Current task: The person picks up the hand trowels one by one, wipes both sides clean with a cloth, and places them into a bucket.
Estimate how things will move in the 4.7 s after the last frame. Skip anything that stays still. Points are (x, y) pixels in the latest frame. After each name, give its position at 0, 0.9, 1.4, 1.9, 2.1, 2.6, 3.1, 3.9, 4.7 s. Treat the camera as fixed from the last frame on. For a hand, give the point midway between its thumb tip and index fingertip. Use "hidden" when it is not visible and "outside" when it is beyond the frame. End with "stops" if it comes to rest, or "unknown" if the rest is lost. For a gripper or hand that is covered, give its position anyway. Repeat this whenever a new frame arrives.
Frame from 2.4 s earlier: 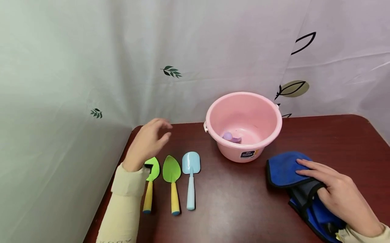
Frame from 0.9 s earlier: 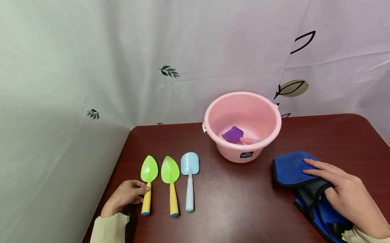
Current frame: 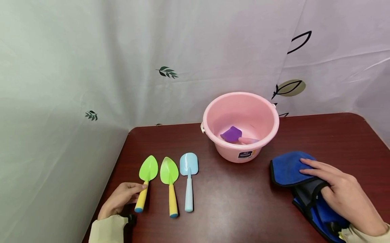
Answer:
green trowel with yellow handle: (146, 183) (152, 176) (161, 180) (173, 184) (179, 184) (194, 184) (209, 184) (227, 186) (224, 186)
blue cloth with black trim: (304, 186) (303, 186) (303, 186) (301, 187) (302, 186) (301, 187) (298, 187) (277, 185) (252, 187)
left hand: (142, 190) (147, 182) (157, 187) (167, 191) (172, 192) (184, 191) (198, 188) (216, 189) (221, 192)
right hand: (315, 179) (313, 179) (313, 178) (311, 179) (311, 180) (310, 180) (310, 177) (289, 177) (247, 199)

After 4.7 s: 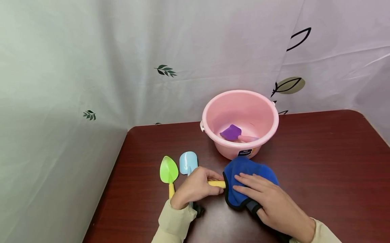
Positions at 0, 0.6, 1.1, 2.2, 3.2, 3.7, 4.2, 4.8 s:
blue cloth with black trim: (252, 185) (253, 185) (255, 185) (268, 180) (257, 184) (249, 187) (252, 186) (254, 186)
left hand: (221, 190) (220, 188) (218, 187) (212, 183) (218, 186) (221, 187) (221, 185) (219, 183)
right hand: (247, 197) (249, 199) (256, 197) (279, 186) (273, 189) (257, 199) (250, 200) (256, 198)

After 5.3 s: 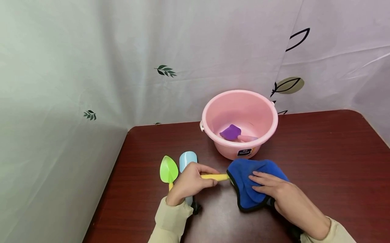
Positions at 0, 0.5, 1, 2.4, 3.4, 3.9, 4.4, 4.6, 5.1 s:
blue cloth with black trim: (259, 185) (267, 183) (276, 179) (275, 180) (269, 181) (261, 182) (256, 182) (255, 182) (264, 184)
left hand: (215, 181) (212, 180) (209, 178) (213, 177) (219, 181) (223, 181) (225, 179) (225, 179) (222, 176)
right hand: (263, 193) (275, 188) (286, 180) (291, 177) (286, 180) (273, 183) (263, 191) (264, 192) (272, 187)

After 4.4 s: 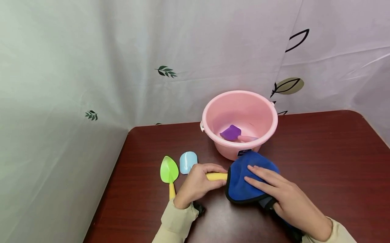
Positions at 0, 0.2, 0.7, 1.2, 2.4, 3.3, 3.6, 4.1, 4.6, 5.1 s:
green trowel with yellow handle: (225, 176) (225, 176) (229, 174) (231, 172) (232, 173) (236, 175) stops
blue cloth with black trim: (255, 182) (255, 182) (264, 184) (274, 187) (281, 184) (270, 187) (265, 186) (260, 182) (261, 182) (266, 183)
right hand: (263, 190) (263, 192) (272, 187) (280, 186) (295, 175) (269, 176) (270, 184) (269, 190) (271, 188) (275, 186)

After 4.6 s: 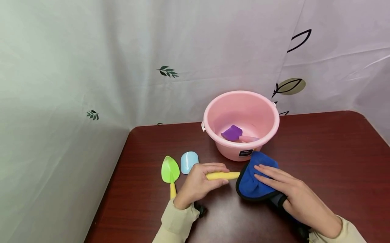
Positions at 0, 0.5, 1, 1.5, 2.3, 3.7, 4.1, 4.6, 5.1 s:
green trowel with yellow handle: (238, 175) (237, 175) (231, 170) (226, 169) (206, 164) (218, 119) (221, 121) (219, 120) hidden
blue cloth with black trim: (262, 182) (268, 184) (277, 187) (283, 188) (295, 188) (303, 178) (303, 179) (303, 180) hidden
left hand: (227, 178) (225, 177) (217, 174) (212, 173) (184, 167) (211, 112) (214, 113) (215, 112) unknown
right hand: (273, 188) (276, 186) (282, 184) (288, 181) (303, 176) (317, 164) stops

